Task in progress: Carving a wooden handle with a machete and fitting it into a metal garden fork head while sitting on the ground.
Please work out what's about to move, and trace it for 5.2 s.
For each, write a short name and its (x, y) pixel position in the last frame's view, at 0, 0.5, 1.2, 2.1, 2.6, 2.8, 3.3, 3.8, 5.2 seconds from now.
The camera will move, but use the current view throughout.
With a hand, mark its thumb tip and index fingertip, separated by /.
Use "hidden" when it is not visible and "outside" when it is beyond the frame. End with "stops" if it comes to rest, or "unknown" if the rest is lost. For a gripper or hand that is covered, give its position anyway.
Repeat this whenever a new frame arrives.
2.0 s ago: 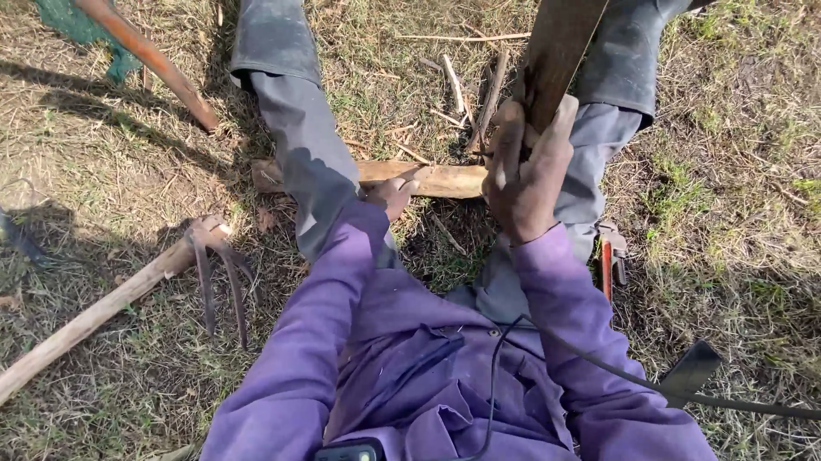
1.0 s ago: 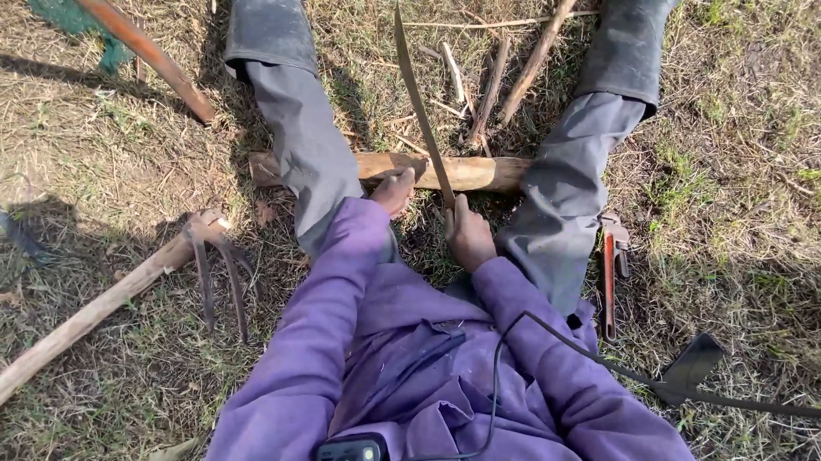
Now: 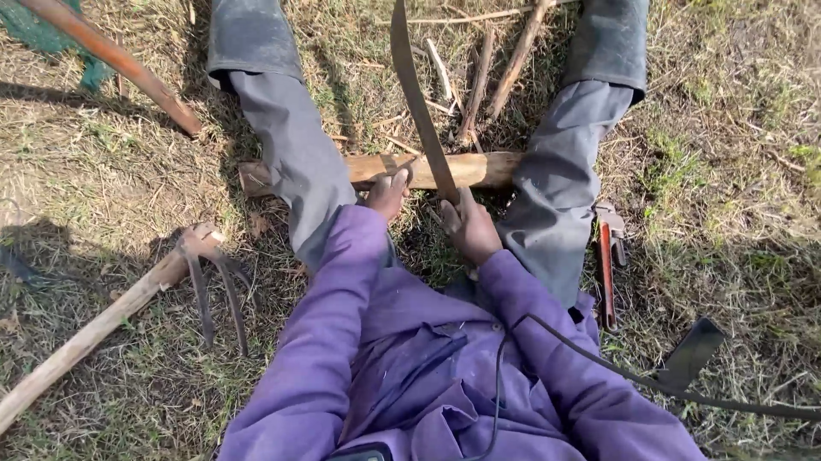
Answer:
machete: (421, 115) (436, 93) (500, 77) (538, 48) (429, 105) (514, 71) (436, 130) (423, 99) (424, 107)
small carved wooden wedge: (403, 166) (412, 162) (420, 156) (410, 160) (403, 166) (405, 164) (408, 169) (411, 157) (412, 162)
left hand: (405, 166)/(408, 189) (411, 158)/(414, 180) (412, 167)/(403, 176) (408, 172)/(400, 177) (398, 170)/(397, 171) (403, 171)/(396, 172) (406, 169)/(394, 175) (398, 162)/(393, 170) (397, 160)/(386, 173)
right hand: (446, 197)/(453, 195) (455, 184)/(470, 173) (484, 148)/(485, 133) (496, 113)/(509, 92) (448, 193)/(454, 183) (490, 135)/(500, 110) (444, 203)/(458, 187) (447, 187)/(454, 183) (452, 191)/(459, 190)

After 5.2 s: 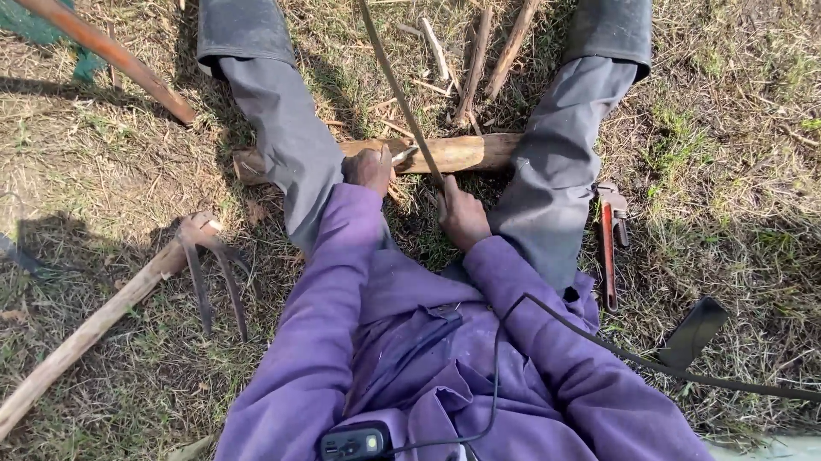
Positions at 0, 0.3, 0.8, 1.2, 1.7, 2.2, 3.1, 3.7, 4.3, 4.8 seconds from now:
machete: (404, 102) (433, 83) (415, 113) (456, 76) (411, 109) (425, 81) (408, 113) (405, 113) (402, 109) (389, 119)
small carved wooden wedge: (402, 158) (399, 152) (398, 154) (402, 157) (401, 162) (394, 155) (395, 161) (393, 162) (385, 158) (384, 161)
left hand: (386, 157)/(377, 171) (382, 162)/(373, 175) (385, 148)/(380, 169) (381, 160)/(376, 172) (406, 161)/(395, 162) (395, 158)/(391, 170) (400, 168)/(394, 161) (398, 166)/(393, 159) (387, 160)/(375, 150) (384, 161)/(364, 150)
right hand: (441, 185)/(449, 182) (441, 165)/(451, 156) (438, 194)/(448, 191) (447, 150)/(458, 135) (435, 199)/(445, 189) (433, 163)/(438, 155) (436, 198)/(446, 186) (431, 201)/(444, 185) (429, 197)/(437, 173) (427, 201)/(430, 192)

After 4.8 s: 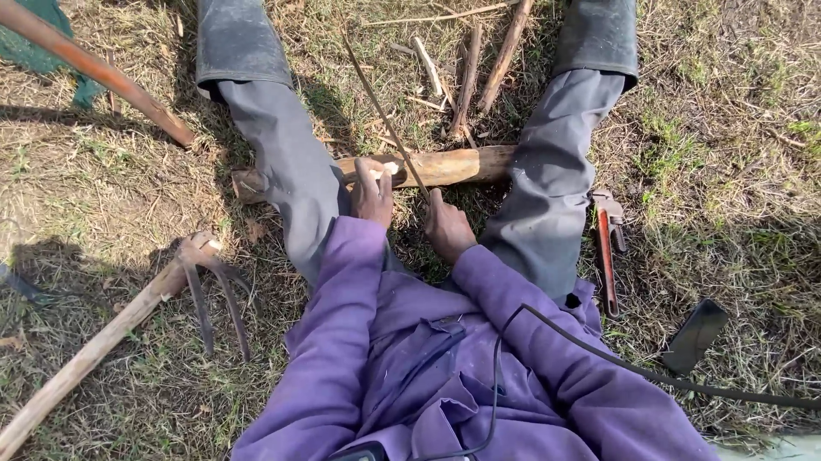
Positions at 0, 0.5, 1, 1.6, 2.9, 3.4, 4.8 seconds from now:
machete: (391, 128) (380, 114) (404, 100) (395, 98) (397, 127) (381, 106) (391, 128)
small carved wooden wedge: (386, 169) (383, 162) (394, 168) (386, 163) (383, 164) (384, 151) (387, 168)
left hand: (386, 170)/(366, 159) (386, 171)/(377, 167) (390, 175)/(372, 159) (380, 169)/(374, 169) (378, 164)/(368, 171) (379, 162)/(362, 157) (382, 174)/(385, 164)
right hand: (430, 210)/(432, 200) (425, 202)/(425, 192) (429, 192)/(427, 176) (424, 184)/(428, 181) (429, 205)/(436, 197) (426, 190)/(432, 178) (430, 208)/(433, 205)

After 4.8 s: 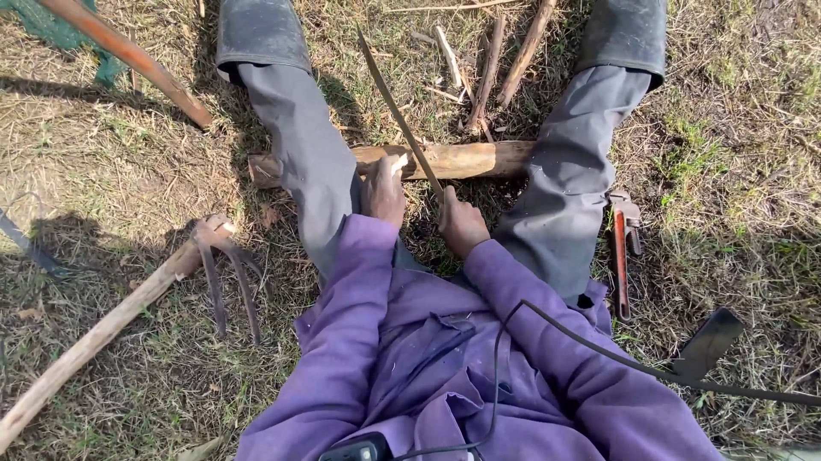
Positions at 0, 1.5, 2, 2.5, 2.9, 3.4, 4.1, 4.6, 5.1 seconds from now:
machete: (403, 124) (440, 97) (429, 97) (407, 123) (426, 93) (440, 84) (405, 98) (430, 82) (425, 90)
left hand: (393, 170)/(395, 160) (391, 170)/(390, 167) (395, 169)/(392, 174) (397, 171)/(394, 171) (391, 168)/(389, 170) (386, 176)/(385, 176) (395, 161)/(390, 159) (391, 169)/(386, 160) (398, 170)/(396, 161)
right hand: (441, 205)/(443, 202) (450, 166)/(460, 145) (451, 186)/(460, 174) (445, 201)/(451, 191) (441, 171)/(448, 157) (444, 153)/(454, 133) (437, 181)/(443, 169) (440, 156)/(448, 142) (452, 181)/(456, 173)

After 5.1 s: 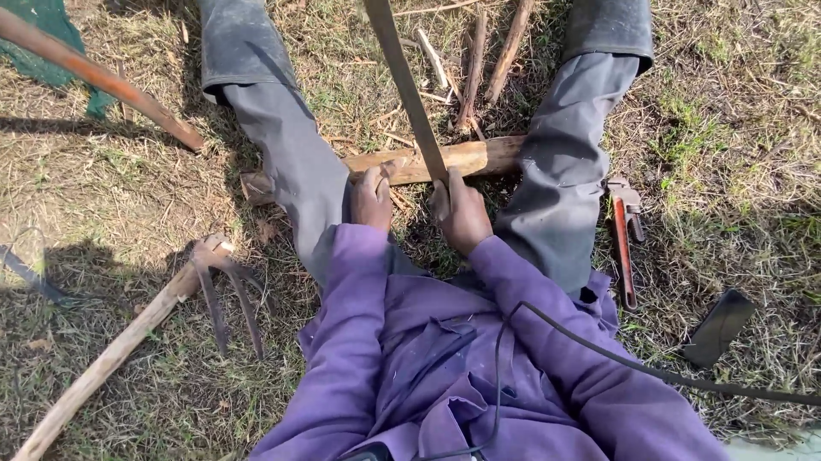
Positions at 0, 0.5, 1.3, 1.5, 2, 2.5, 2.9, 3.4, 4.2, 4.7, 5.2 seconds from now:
machete: (408, 96) (364, 123) (383, 139) (406, 145) (422, 165) (392, 152) (439, 102) (389, 107) (417, 73) (405, 88) (472, 64)
small carved wooden wedge: (391, 169) (372, 168) (379, 178) (387, 185) (395, 182) (390, 186) (397, 168) (375, 156) (380, 151) (376, 160) (398, 164)
left hand: (389, 178)/(386, 168) (381, 165)/(376, 163) (391, 183)/(383, 164) (401, 185)/(393, 172) (410, 176)/(395, 165) (396, 191)/(386, 185) (389, 166)/(387, 166) (372, 153)/(358, 150) (370, 160)/(368, 157) (378, 159)/(366, 156) (401, 167)/(388, 159)
right hand: (441, 185)/(445, 177) (407, 218)/(408, 187) (407, 209)/(400, 199) (431, 203)/(423, 191) (604, 210)/(611, 213) (437, 234)/(441, 227) (445, 192)/(459, 174) (426, 184)/(433, 175) (419, 133)/(425, 115) (435, 171)/(449, 159) (407, 182)/(416, 158)

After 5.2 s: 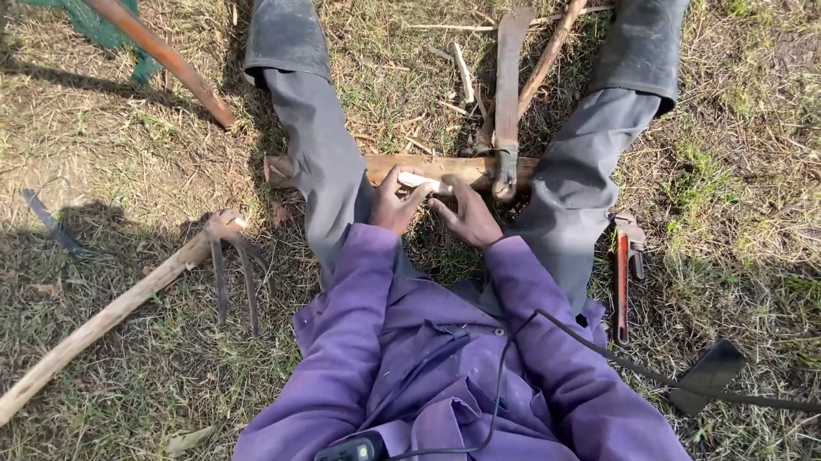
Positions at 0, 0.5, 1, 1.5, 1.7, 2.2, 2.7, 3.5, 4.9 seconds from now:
small carved wooden wedge: (423, 182) (430, 169) (427, 171) (428, 181) (441, 190) (438, 197) (447, 192) (455, 196) (466, 194)
garden fork with wooden handle: (136, 295) (136, 295) (136, 295) (136, 295) (136, 295) (136, 295) (91, 326) (98, 315) (198, 294)
left hand: (426, 186)/(415, 176) (433, 181)/(422, 166) (427, 178)/(421, 166) (417, 184)/(421, 186) (432, 190)/(433, 192) (20, 269)/(33, 263) (195, 210)/(212, 212) (271, 235)/(241, 213) (286, 244)/(293, 222)
right hand: (429, 200)/(441, 179) (432, 193)/(417, 195) (422, 197)/(415, 202) (444, 169)/(439, 183) (453, 169)/(445, 183) (458, 167)/(455, 188) (468, 164)/(460, 177) (481, 162)/(472, 181) (511, 158)/(503, 177)

